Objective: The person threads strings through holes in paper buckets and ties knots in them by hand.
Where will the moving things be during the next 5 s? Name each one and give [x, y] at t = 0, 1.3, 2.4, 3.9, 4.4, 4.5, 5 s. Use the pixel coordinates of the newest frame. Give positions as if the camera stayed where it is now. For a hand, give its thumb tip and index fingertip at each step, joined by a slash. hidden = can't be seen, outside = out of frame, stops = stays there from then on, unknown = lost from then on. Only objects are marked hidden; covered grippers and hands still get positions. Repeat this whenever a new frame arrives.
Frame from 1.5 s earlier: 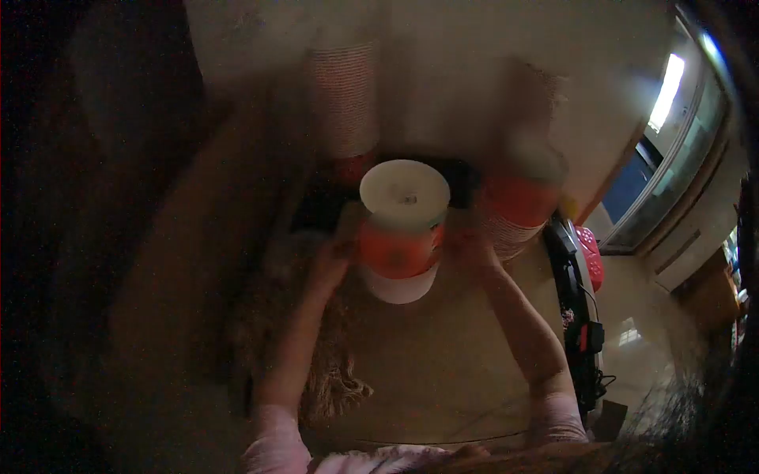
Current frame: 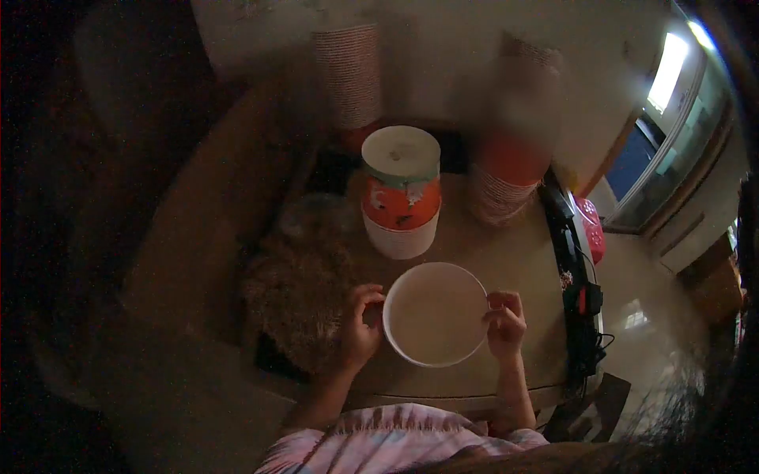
orange and white paper bucket: [435, 314] [462, 297] [462, 297] [462, 297] [460, 289] stops
piece of tan string: hidden hidden [421, 374] [474, 360] [465, 367] stops
left hand: [383, 309]/[382, 298] [319, 317]/[315, 311] [413, 380]/[412, 368] [384, 346]/[386, 326] [451, 332]/[461, 324] stops
right hand: [487, 314]/[490, 302] [485, 347]/[487, 344] [438, 367]/[431, 363] [394, 356]/[395, 348] [460, 343]/[462, 343] stops

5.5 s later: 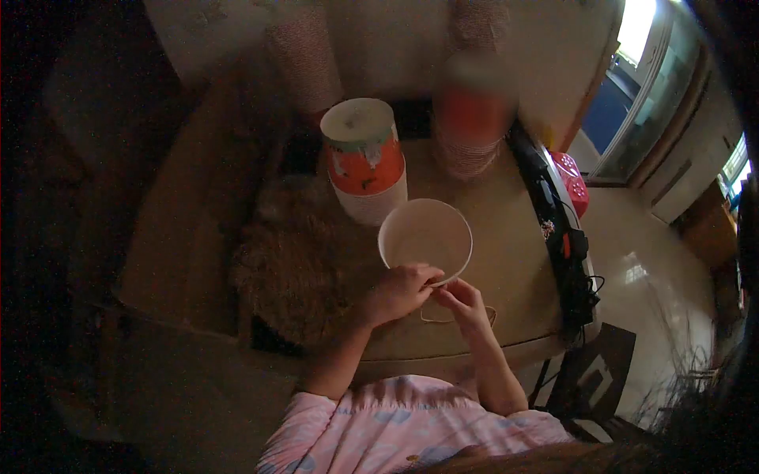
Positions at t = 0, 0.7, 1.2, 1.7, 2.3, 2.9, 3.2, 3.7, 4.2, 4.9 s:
orange and white paper bucket: [425, 244] [417, 246] [417, 247] [417, 246] [416, 245] [415, 245] [415, 248] [410, 250] [400, 259] [402, 261]
piece of tan string: [442, 320] [444, 319] [448, 320] [447, 321] [438, 281] [434, 305] [429, 308] [402, 315] [407, 318] [439, 292]
left hand: [431, 287]/[441, 274] [440, 277]/[440, 272] [442, 277]/[440, 272] [443, 277]/[440, 275] [433, 264]/[429, 265] [428, 273]/[429, 245] [426, 269]/[430, 248] [441, 266]/[429, 286] [438, 274]/[436, 281] [435, 304]/[435, 298]
right hand: [441, 291]/[436, 286] [443, 288]/[440, 287] [445, 287]/[441, 286] [445, 287]/[444, 285] [449, 283]/[454, 270] [437, 273]/[440, 254] [439, 276]/[439, 265] [438, 278]/[439, 276] [434, 283]/[436, 280] [447, 289]/[444, 290]

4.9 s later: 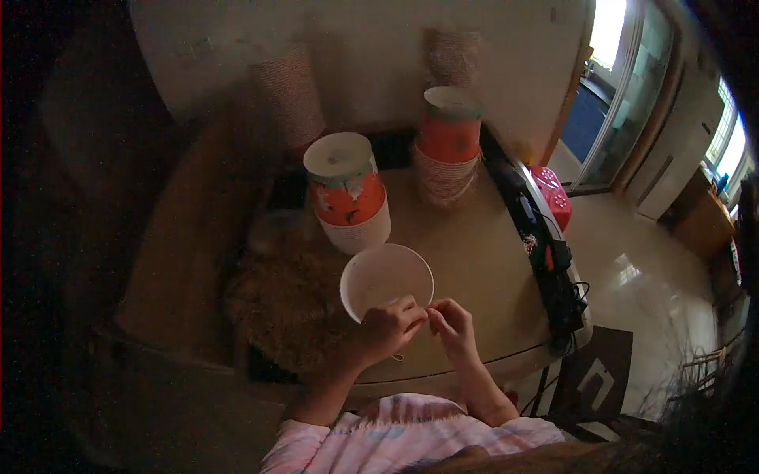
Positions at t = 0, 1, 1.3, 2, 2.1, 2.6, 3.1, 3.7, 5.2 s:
orange and white paper bucket: [387, 287] [382, 290] [380, 292] [375, 295] stops
piece of tan string: [423, 314] [419, 314] [420, 314] [411, 315] [408, 314] [407, 310] [403, 312] [400, 311] [404, 301]
left hand: [420, 325]/[419, 319] [416, 316]/[414, 310] [415, 317]/[413, 311] [403, 314]/[400, 310] [401, 311]/[399, 306] [405, 315]/[404, 306] [397, 311]/[397, 304] [397, 305]/[395, 303] [383, 300]/[391, 311]
right hand: [431, 311]/[428, 311] [426, 316]/[423, 314] [429, 312]/[422, 312] [415, 316]/[418, 303] [411, 317]/[413, 303] [415, 313]/[417, 303] [409, 314]/[412, 309] [409, 314]/[412, 312] [427, 303]/[430, 295]

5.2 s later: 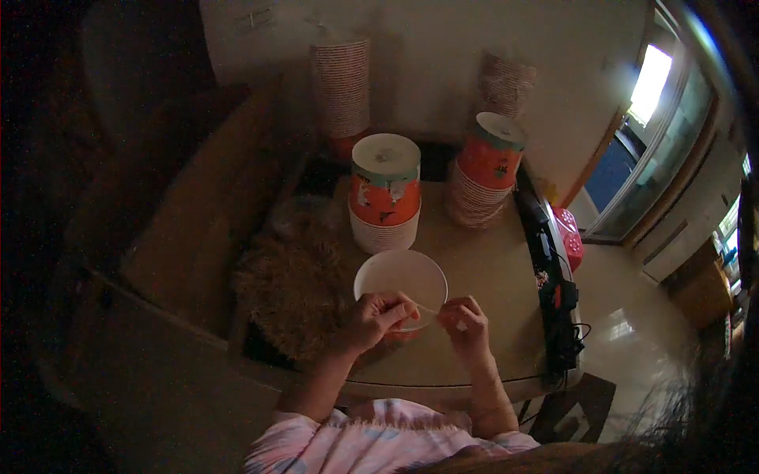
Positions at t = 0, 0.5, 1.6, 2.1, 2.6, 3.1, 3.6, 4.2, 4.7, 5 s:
orange and white paper bucket: [401, 293] [444, 273] [422, 269] stops
piece of tan string: [425, 309] [447, 272] [432, 320] [421, 326] [417, 315] [419, 307] [418, 307] [417, 306] [416, 321] [417, 321]
left hand: [409, 304]/[413, 316] [403, 286]/[418, 279] [433, 309]/[434, 302] [423, 306]/[425, 288] [435, 354]/[438, 349] [428, 333]/[422, 336] [431, 333]/[422, 335] [432, 329]/[431, 327] [432, 304]/[435, 302] [433, 308]/[436, 304]
right hand: [443, 316]/[448, 309] [482, 250]/[480, 243] [500, 355]/[497, 351] [441, 321]/[443, 315] [439, 353]/[440, 348] [429, 344]/[430, 338] [432, 341]/[433, 340] [435, 334]/[434, 334] [436, 316]/[434, 314] [436, 315]/[434, 315]

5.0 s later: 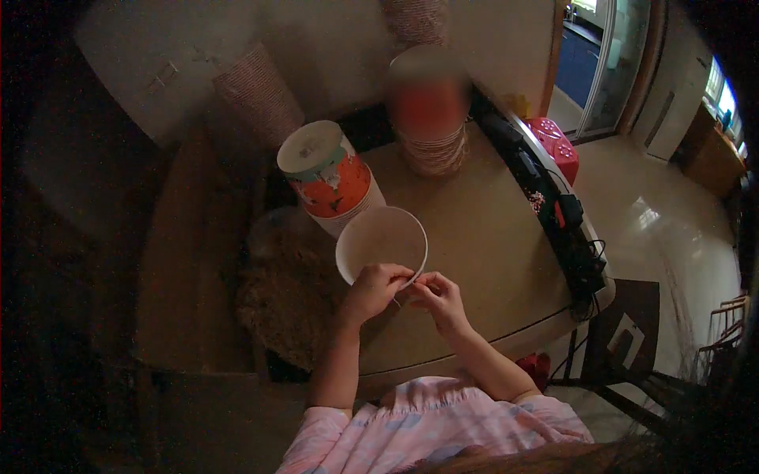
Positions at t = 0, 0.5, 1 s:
orange and white paper bucket: [382, 250] [371, 254] [367, 255]
piece of tan string: [398, 297] [404, 272] [399, 265]
left hand: [407, 280]/[412, 274] [400, 272]/[397, 271] [396, 284]/[385, 247]
right hand: [417, 284]/[416, 284] [413, 275]/[416, 266] [404, 266]/[401, 262]

